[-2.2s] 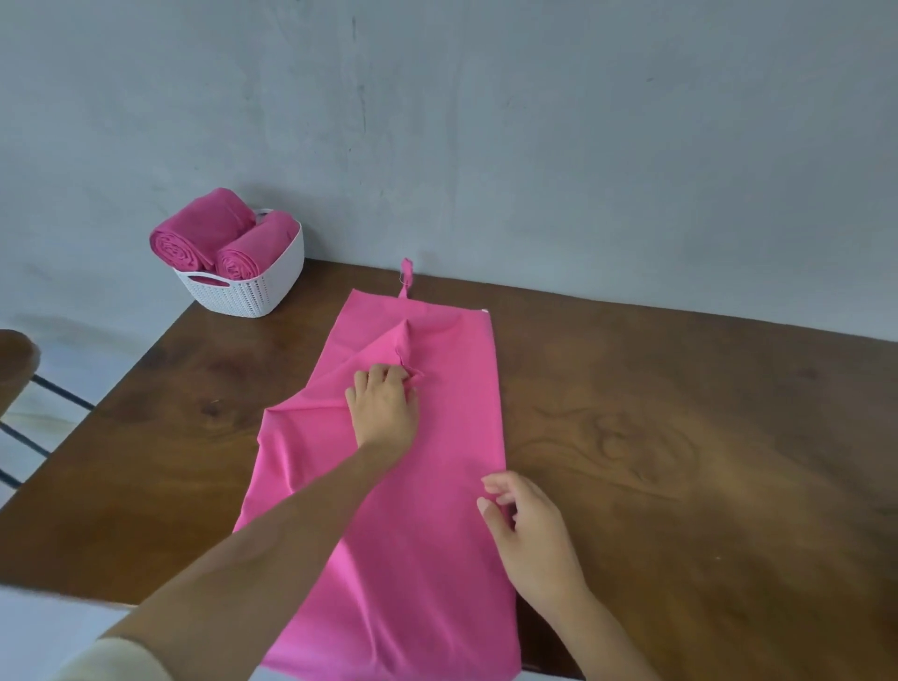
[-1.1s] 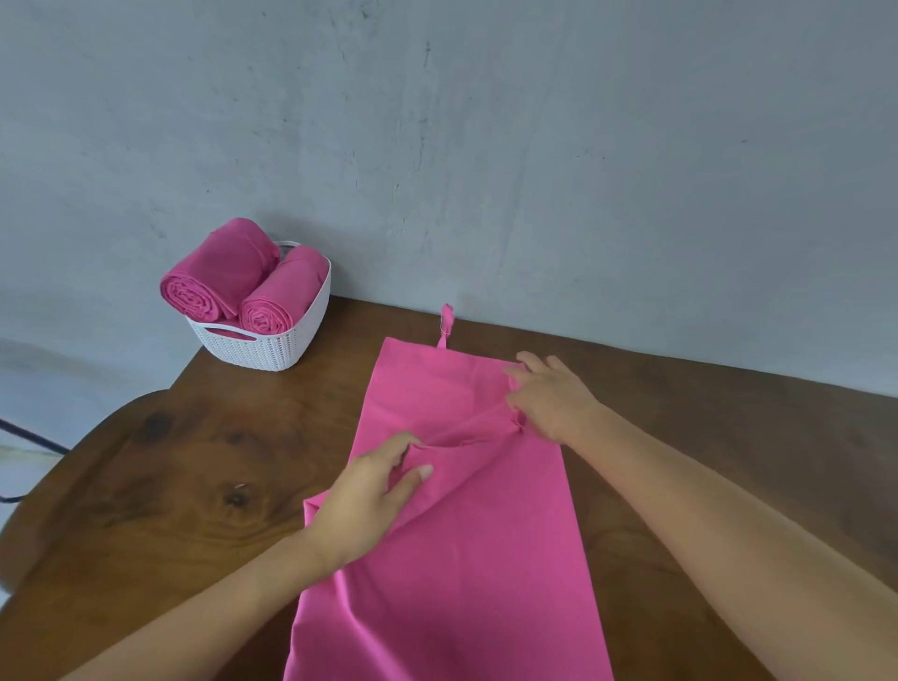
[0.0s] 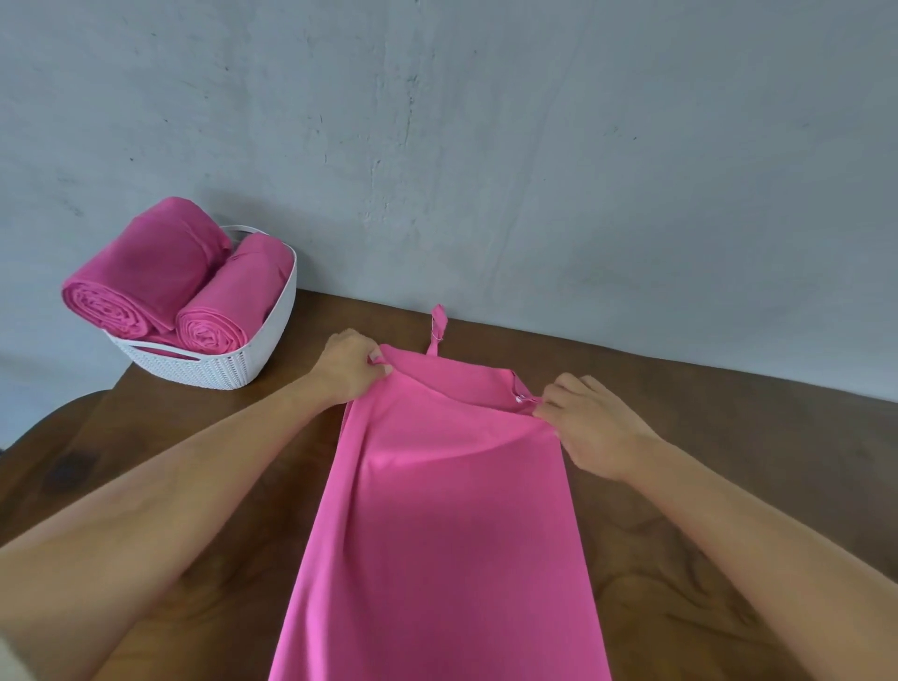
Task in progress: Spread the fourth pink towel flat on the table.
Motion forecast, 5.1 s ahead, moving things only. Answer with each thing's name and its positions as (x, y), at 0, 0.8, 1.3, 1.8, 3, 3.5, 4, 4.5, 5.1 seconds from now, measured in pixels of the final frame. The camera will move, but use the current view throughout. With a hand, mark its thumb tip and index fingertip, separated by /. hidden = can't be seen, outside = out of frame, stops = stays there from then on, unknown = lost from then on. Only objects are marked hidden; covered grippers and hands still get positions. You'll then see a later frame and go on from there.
pink towel with hanging loop: (449, 534) (446, 564) (447, 616) outside outside outside outside outside outside
left hand: (387, 367)/(379, 376) (371, 360)/(372, 360) (360, 376)/(359, 372) (366, 422)/(349, 414) outside outside outside outside outside
right hand: (575, 439)/(552, 428) (603, 436)/(604, 446) (618, 472)/(618, 485) (696, 546)/(696, 546) outside outside outside outside outside

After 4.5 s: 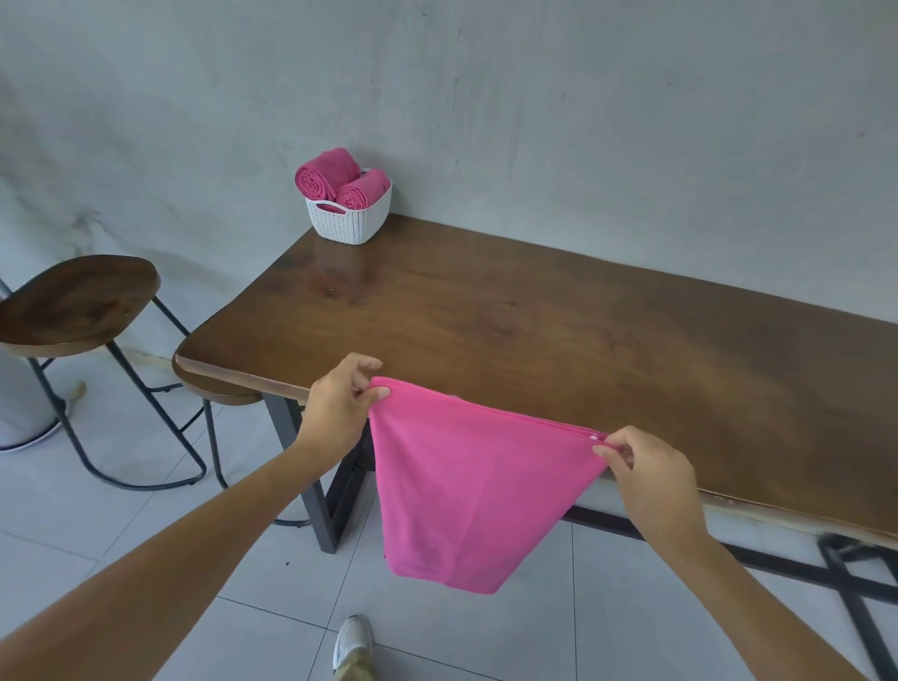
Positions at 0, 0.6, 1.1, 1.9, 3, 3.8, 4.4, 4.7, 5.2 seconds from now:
pink towel with hanging loop: (467, 484) (485, 447) (493, 428) (522, 371) (534, 324) (545, 327) (537, 357) (529, 348) (529, 347)
left hand: (384, 387)/(381, 374) (414, 370)/(413, 374) (436, 327)/(431, 328) (469, 271)/(459, 275) (492, 231)/(471, 240) (549, 274)/(547, 259) (548, 276)/(543, 263) (549, 276)/(541, 267) (569, 306)/(579, 299)
right hand: (600, 448)/(607, 460) (596, 413)/(595, 414) (591, 370)/(595, 375) (597, 301)/(605, 311) (606, 252)/(618, 270) (587, 283)/(604, 273) (602, 355)/(623, 341) (604, 403)/(633, 391) (610, 420)/(646, 419)

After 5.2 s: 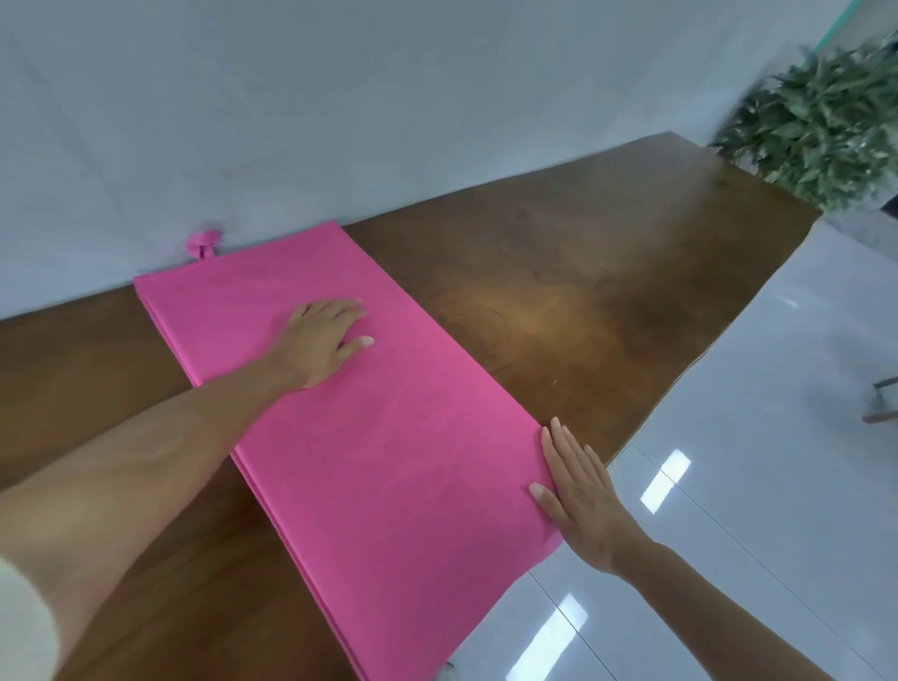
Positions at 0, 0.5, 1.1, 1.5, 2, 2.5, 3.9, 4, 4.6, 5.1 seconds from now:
pink towel with hanging loop: (368, 435) (393, 446) (417, 464) (420, 487) (436, 505) (369, 580) (347, 568) (353, 576) (340, 550) (307, 488)
left hand: (365, 338)/(361, 314) (432, 336)/(444, 323) (429, 331)/(403, 315) (409, 327)/(375, 300) (389, 323)/(344, 292) (274, 381)/(236, 344) (372, 601)/(362, 516) (380, 616)/(369, 528) (197, 533)/(195, 529) (141, 381)/(132, 436)
right hand: (544, 483)/(547, 431) (546, 467)/(563, 440) (599, 483)/(603, 506) (599, 514)/(621, 530) (622, 556)/(649, 566) outside (464, 618)/(460, 577) (460, 604)/(455, 564) (433, 539)/(413, 497) (352, 447)/(348, 416)

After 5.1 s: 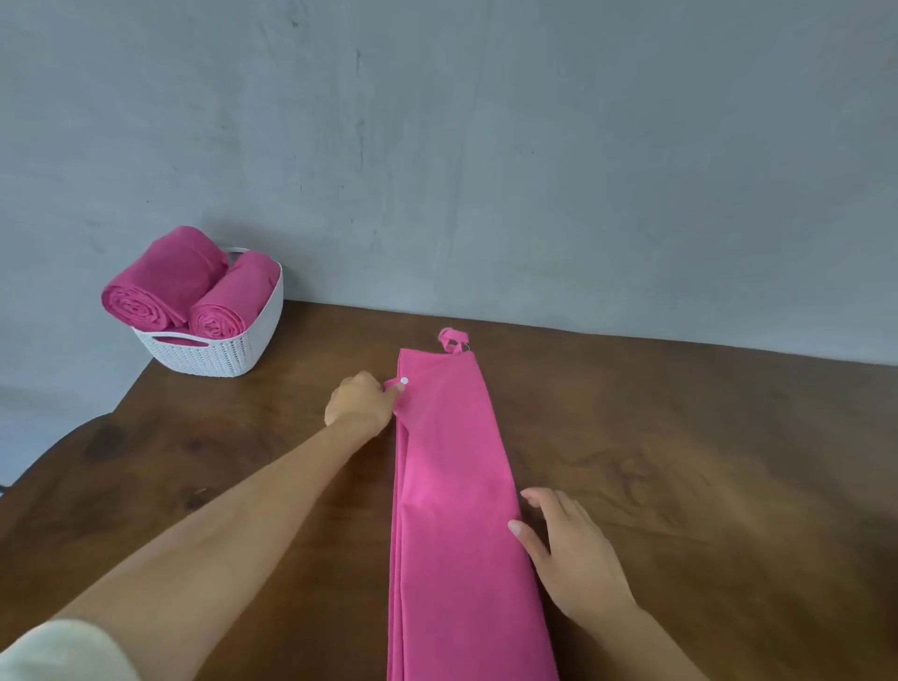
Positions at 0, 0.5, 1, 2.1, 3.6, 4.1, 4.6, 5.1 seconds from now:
pink towel with hanging loop: (457, 527) (456, 497) (454, 471) (457, 472) (483, 615) outside outside outside
left hand: (404, 379)/(379, 411) (405, 374)/(395, 380) (424, 367)/(425, 369) (423, 363)/(396, 369) (438, 507)/(420, 510) outside outside outside
right hand: (518, 516)/(523, 488) (487, 412)/(493, 403) (467, 364)/(437, 346) (481, 362)/(466, 360) (527, 542)/(519, 529) outside outside outside

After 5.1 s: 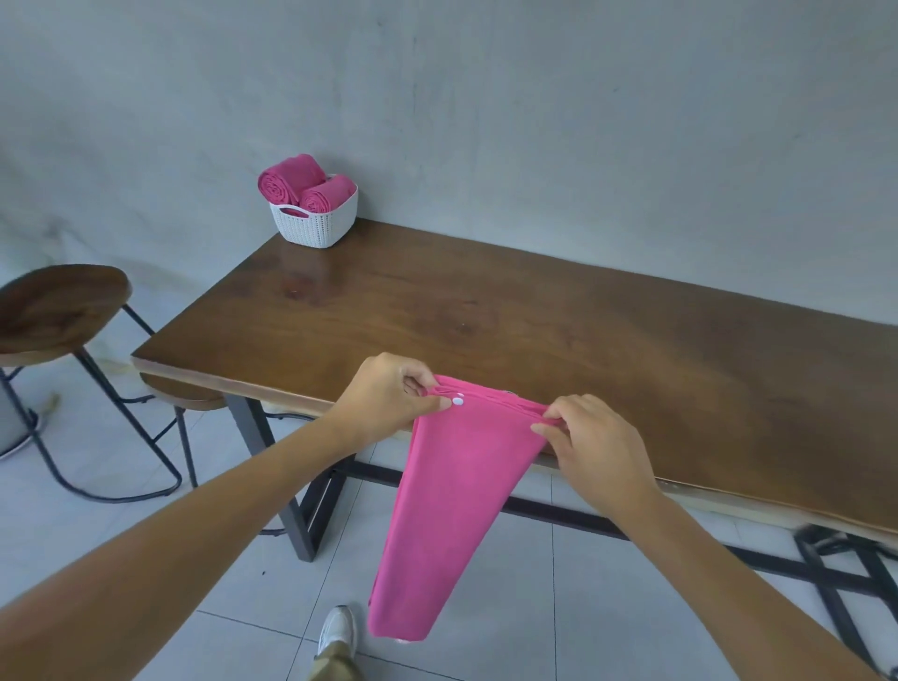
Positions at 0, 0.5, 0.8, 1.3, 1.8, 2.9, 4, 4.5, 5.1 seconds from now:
pink towel with hanging loop: (452, 498) (453, 488) (458, 475) (459, 446) (476, 423) (511, 344) (509, 329) (510, 347) (505, 358)
left hand: (453, 403)/(438, 404) (441, 408)/(430, 405) (448, 405)/(435, 397) (440, 381)/(435, 374) (464, 337)/(452, 329) (503, 266)/(487, 267) (523, 282)/(523, 271) (522, 287)/(523, 276) (531, 319)/(550, 309)
right hand: (538, 419)/(549, 429) (524, 438)/(538, 439) (529, 425)/(537, 414) (513, 399)/(517, 398) (517, 363)/(523, 360) (543, 276)/(555, 283) (546, 259)/(561, 270) (545, 308)/(559, 313) (543, 393)/(550, 408)

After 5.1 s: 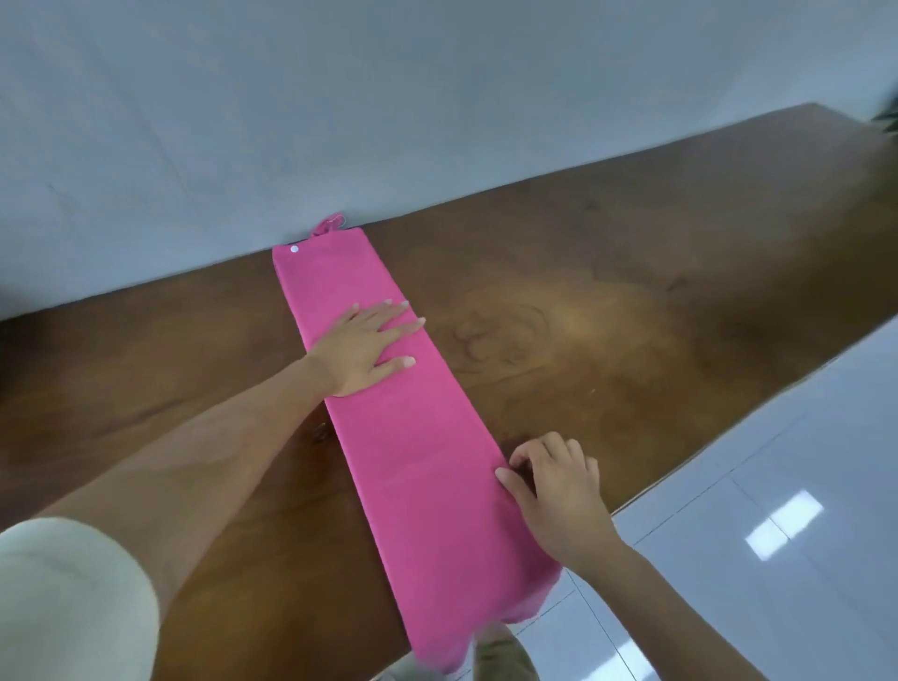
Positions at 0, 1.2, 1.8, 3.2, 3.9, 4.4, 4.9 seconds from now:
pink towel with hanging loop: (414, 435) (444, 371) (458, 345) (465, 338) (467, 339) (464, 339) (442, 345)
left hand: (411, 356)/(419, 318) (380, 320)/(350, 296) (486, 337)/(465, 308) (556, 331)/(535, 331) (583, 354)/(571, 358) (596, 364)/(576, 367) (528, 342)/(517, 305)
right hand: (499, 466)/(512, 470) (552, 334)/(600, 349) (551, 293)/(567, 295) (644, 298)/(642, 271) (714, 332)/(700, 336) (716, 360)/(703, 354) (555, 327)/(547, 300)

